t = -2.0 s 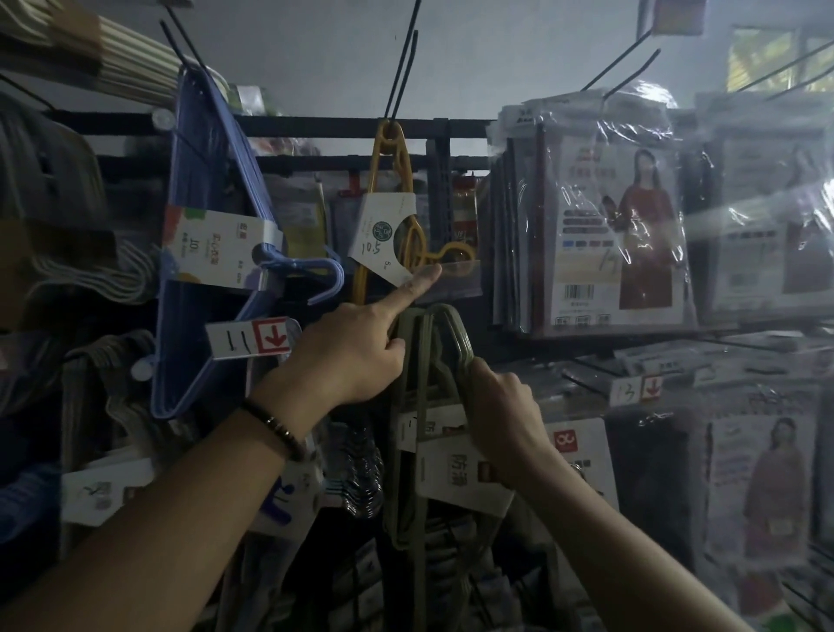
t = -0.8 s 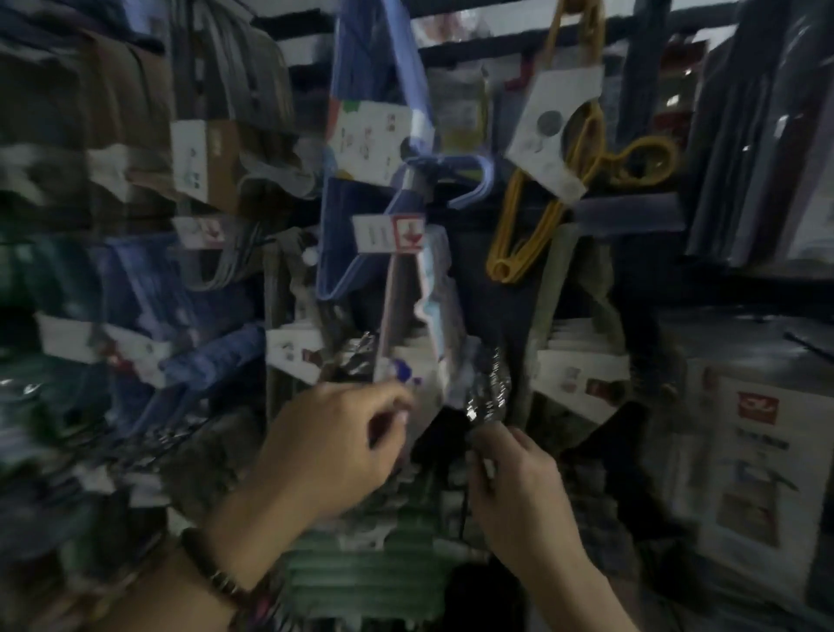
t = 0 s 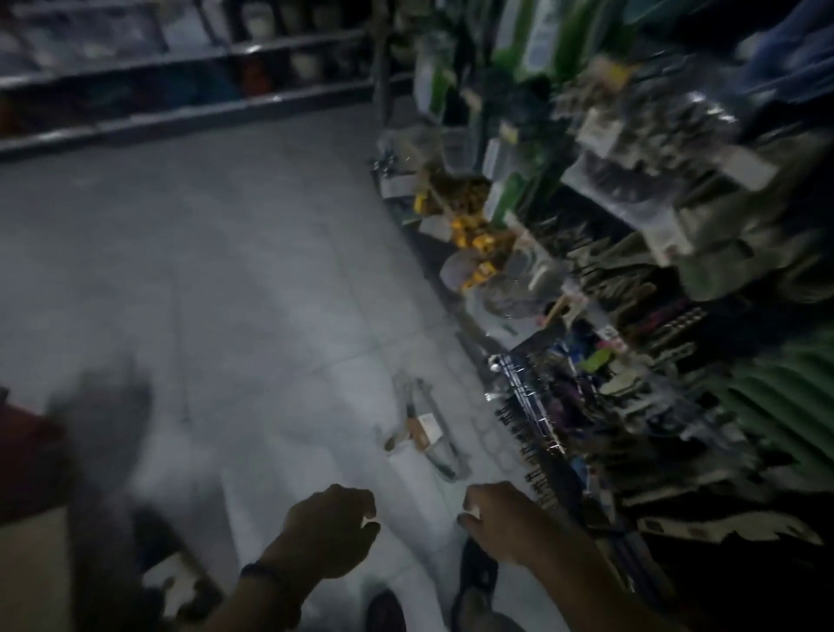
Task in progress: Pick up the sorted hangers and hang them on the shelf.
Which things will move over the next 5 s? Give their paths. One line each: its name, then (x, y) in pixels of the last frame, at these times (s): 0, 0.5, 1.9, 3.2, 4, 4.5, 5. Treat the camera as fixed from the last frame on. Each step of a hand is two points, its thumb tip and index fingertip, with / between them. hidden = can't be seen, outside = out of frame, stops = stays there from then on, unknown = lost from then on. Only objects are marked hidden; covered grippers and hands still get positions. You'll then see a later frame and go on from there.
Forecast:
white hanger bundle with brown sleeve: (427, 430) (427, 430) (418, 327) hidden hidden hidden hidden
left hand: (384, 520)/(375, 510) (391, 459)/(387, 460) (398, 331)/(401, 345) unknown
right hand: (458, 515)/(469, 514) (441, 452)/(449, 457) (438, 344)/(443, 363) unknown

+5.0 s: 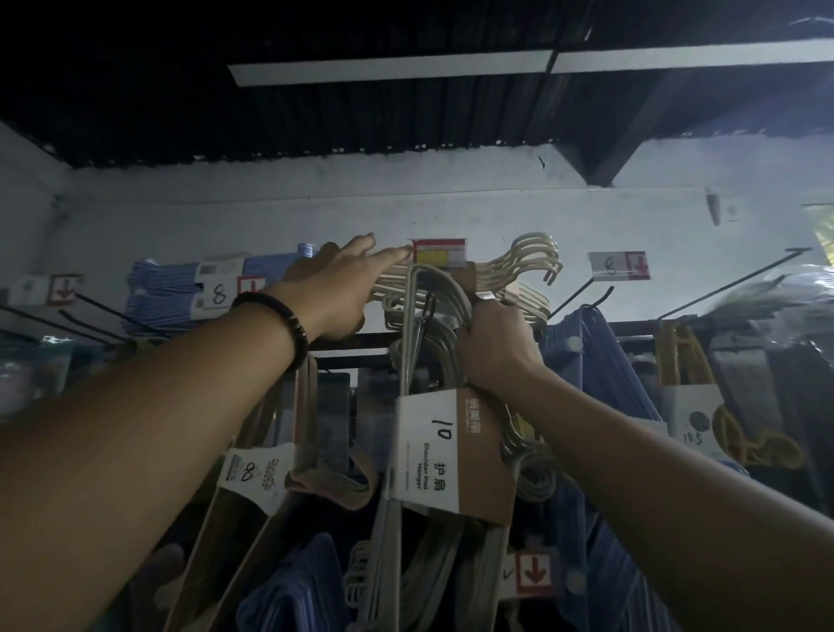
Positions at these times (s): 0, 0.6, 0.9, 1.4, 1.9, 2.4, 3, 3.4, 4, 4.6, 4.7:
white hanger bundle with brown sleeve: (447, 452) (429, 455) (433, 476) (440, 458) stops
price tag with red arrow: (439, 253) (439, 255) (439, 256) (443, 280) stops
left hand: (330, 301)/(408, 241) (370, 324)/(412, 246) (395, 332)/(411, 248) (320, 518)/(316, 482) unknown
right hand: (470, 332)/(470, 340) (460, 353)/(459, 342) (474, 393)/(478, 391) (346, 544)/(358, 526) unknown

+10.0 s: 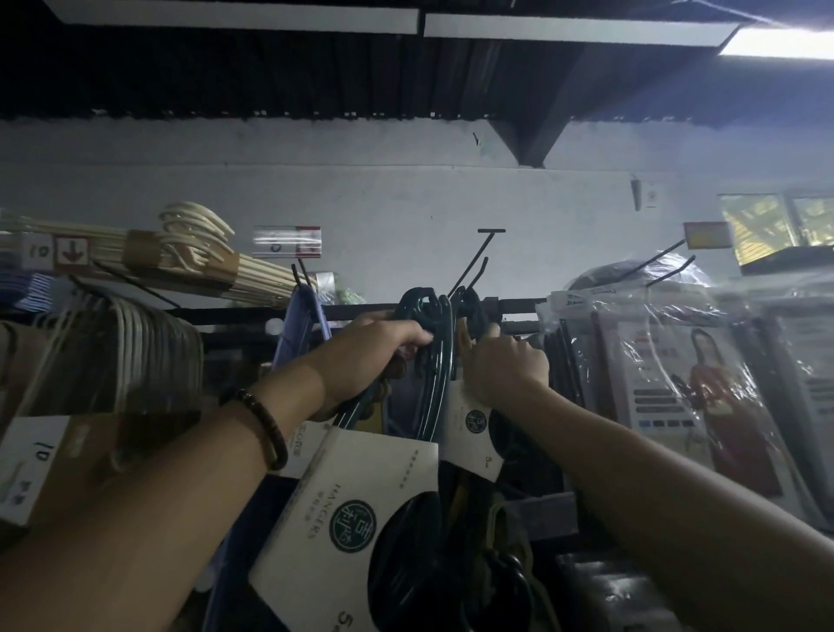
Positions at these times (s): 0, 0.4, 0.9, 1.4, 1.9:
dark teal hanger bundle with white label: (354, 525) (409, 489) (510, 429) (495, 405) (482, 421)
left hand: (429, 335)/(425, 355) (436, 290)/(451, 319) (516, 316)/(484, 271) (516, 400)/(487, 308) (482, 464)/(476, 377)
right hand: (469, 337)/(494, 346) (444, 315)/(452, 337) (518, 307)/(522, 312) (503, 303)/(512, 313) (497, 340)/(499, 339)

